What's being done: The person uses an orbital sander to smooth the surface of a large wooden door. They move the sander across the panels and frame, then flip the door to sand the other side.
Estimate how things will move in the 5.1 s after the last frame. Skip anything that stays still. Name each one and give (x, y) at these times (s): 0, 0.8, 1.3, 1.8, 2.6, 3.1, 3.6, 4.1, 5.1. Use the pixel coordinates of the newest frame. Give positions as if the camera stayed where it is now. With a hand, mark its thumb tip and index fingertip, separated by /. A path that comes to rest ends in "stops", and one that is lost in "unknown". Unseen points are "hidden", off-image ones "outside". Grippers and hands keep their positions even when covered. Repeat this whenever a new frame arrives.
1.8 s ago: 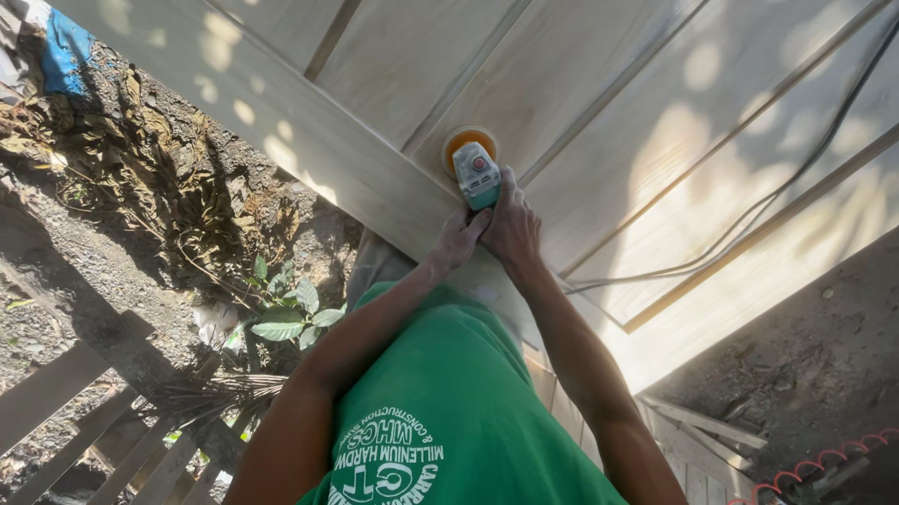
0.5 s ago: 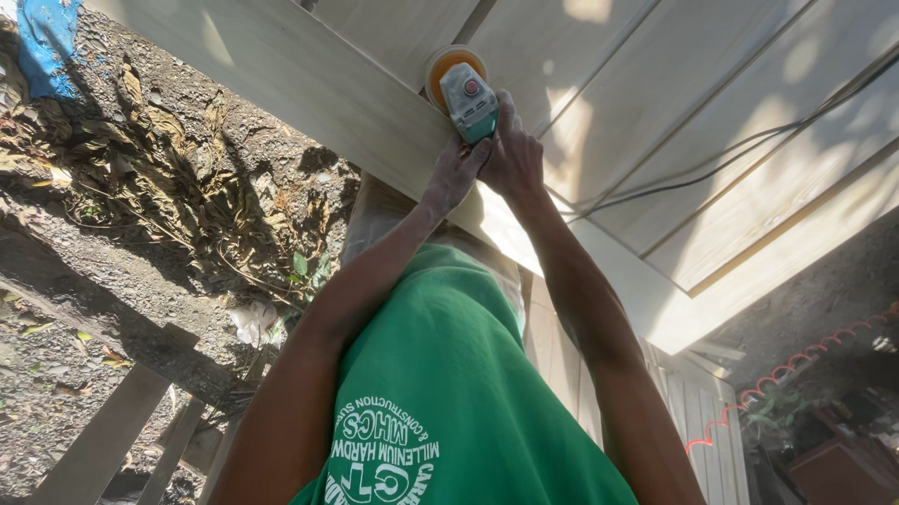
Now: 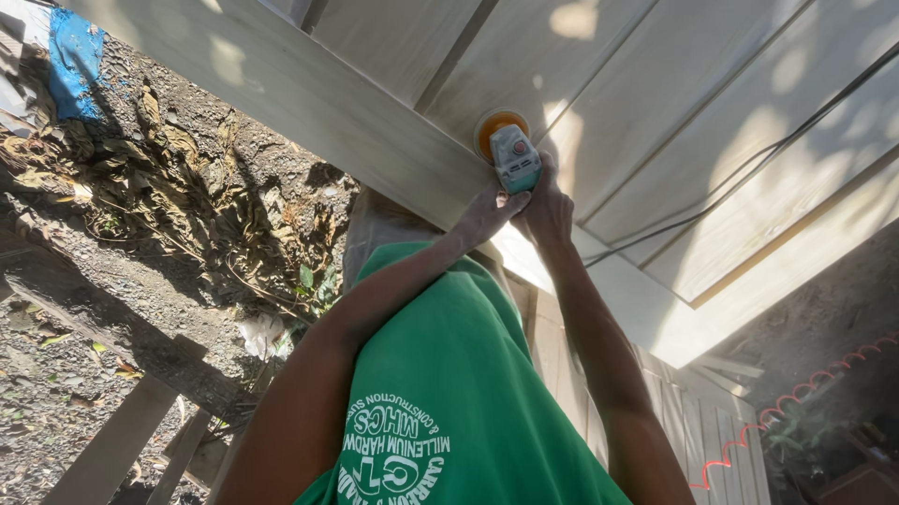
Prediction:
teal and grey corded sander with orange disc: (520, 173) (530, 62) outside outside outside outside outside outside outside
left hand: (526, 196)/(514, 184) (543, 82)/(538, 76) outside outside outside outside outside outside outside
right hand: (505, 198)/(545, 153) (540, 86)/(568, 21) outside outside outside outside outside outside outside

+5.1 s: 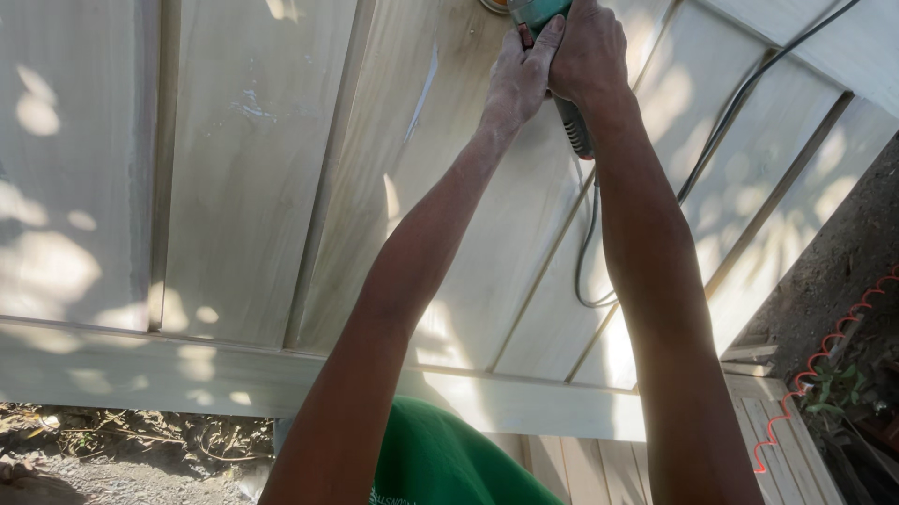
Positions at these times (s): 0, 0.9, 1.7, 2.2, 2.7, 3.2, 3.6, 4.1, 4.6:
teal and grey corded sander with orange disc: (538, 11) (434, 304) (408, 379) (359, 372) (396, 362) (367, 365) (431, 315) (399, 367) (448, 268)
left hand: (558, 23)/(542, 43) (445, 320)/(439, 304) (426, 389)/(418, 365) (374, 383)/(375, 363) (413, 373)/(408, 350) (387, 376)/(388, 357) (441, 335)/(435, 315) (418, 378)/(414, 352) (463, 289)/(458, 264)
right hand: (531, 39)/outside (429, 327)/(444, 282) (410, 402)/(418, 367) (368, 397)/(369, 353) (395, 387)/(403, 350) (382, 387)/(379, 347) (425, 337)/(441, 300) (405, 386)/(406, 353) (456, 287)/(463, 243)

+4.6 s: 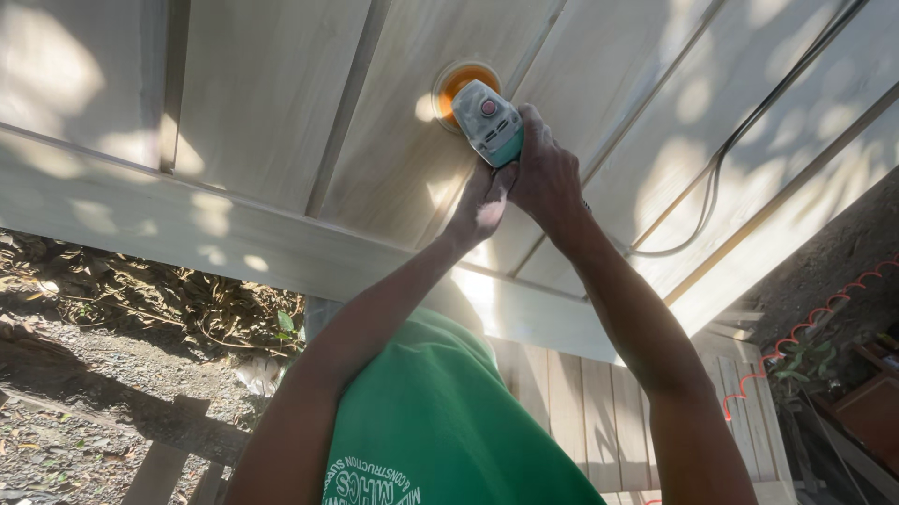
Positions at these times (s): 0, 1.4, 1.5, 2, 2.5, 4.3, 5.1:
teal and grey corded sander with orange disc: (500, 140) outside outside (431, 183) (372, 230) outside outside
left hand: (511, 167)/(508, 141) outside outside/(552, 1) (447, 199)/(437, 175) (396, 246)/(406, 233) outside (447, 115)/(432, 33)

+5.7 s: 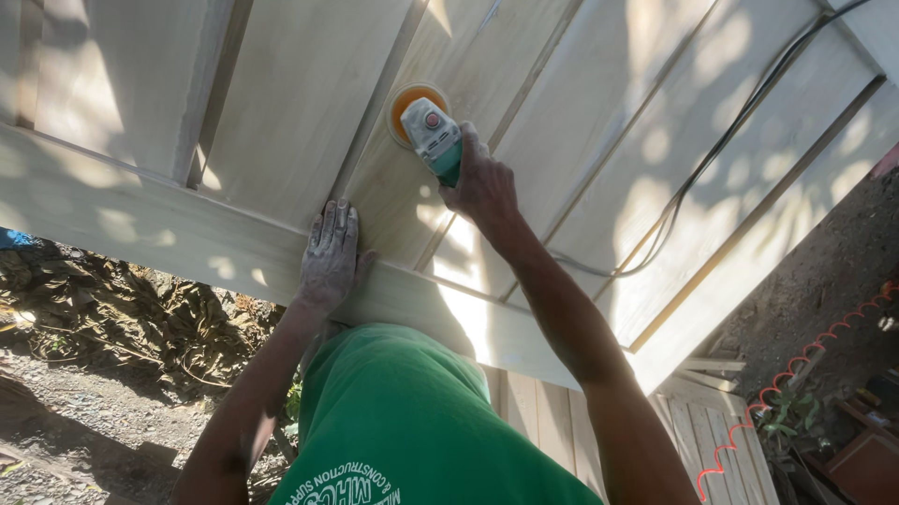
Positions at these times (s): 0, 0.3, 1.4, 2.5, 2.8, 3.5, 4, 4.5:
teal and grey corded sander with orange disc: (444, 154) (419, 231) outside (362, 237) (334, 248) (212, 190) (320, 245) (237, 199)
left hand: (373, 252)/(350, 208) (354, 255)/(312, 207) (329, 190)/(263, 145) (364, 262)/(370, 260) (344, 268)/(353, 258) (235, 207)/(260, 207) (337, 267)/(342, 254) (264, 219)/(278, 210)
right hand: (443, 185)/(466, 125) (431, 255)/(440, 200) (569, 1)/outside (348, 261)/(376, 218) (320, 270)/(347, 225) (211, 226)/(215, 157) (310, 268)/(327, 221) (235, 224)/(240, 161)

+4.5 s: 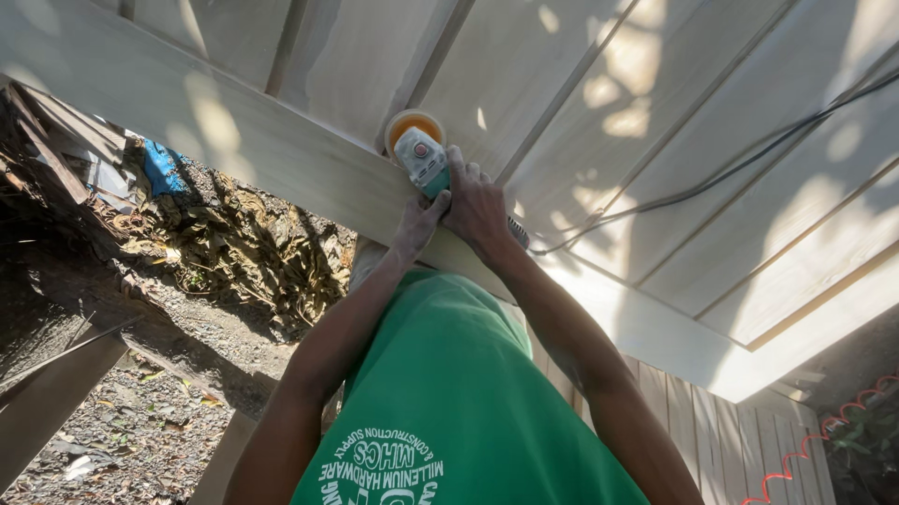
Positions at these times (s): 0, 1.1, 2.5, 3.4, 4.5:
teal and grey corded sander with orange disc: (433, 174) outside outside outside outside
left hand: (446, 193)/(451, 185) (567, 15)/(560, 29) outside outside outside
right hand: (438, 197)/(456, 141) (540, 16)/outside outside outside outside

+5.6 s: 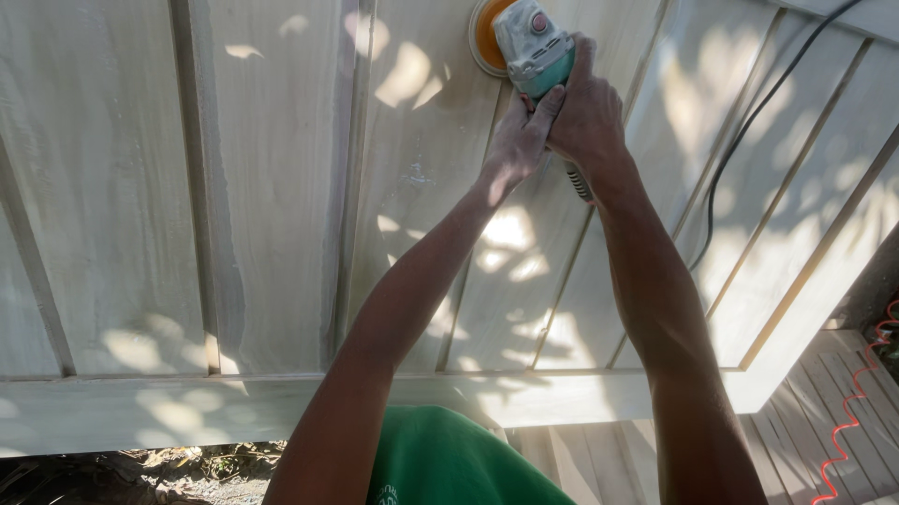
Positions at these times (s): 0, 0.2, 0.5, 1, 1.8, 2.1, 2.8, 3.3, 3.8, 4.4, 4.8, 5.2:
teal and grey corded sander with orange disc: (542, 69) (522, 139) (558, 51) (517, 137) (447, 368) (443, 386) (435, 353) (480, 215) (581, 139) (461, 191) (416, 336) (395, 386)
left hand: (557, 89)/(548, 88) (539, 159)/(532, 137) (575, 71)/(570, 77) (534, 159)/(521, 151) (462, 384)/(453, 357) (459, 401)/(456, 387) (453, 372)/(454, 350) (494, 237)/(488, 216) (550, 87)/(542, 102) (471, 206)/(468, 205) (433, 349)/(430, 325) (421, 391)/(428, 376)
right hand: (525, 99)/(577, 36) (517, 165)/(549, 111) (544, 82)/(603, 13) (510, 160)/(548, 107) (458, 386)/(463, 349) (455, 402)/(456, 366) (453, 371)/(452, 329) (490, 231)/(498, 189) unknown

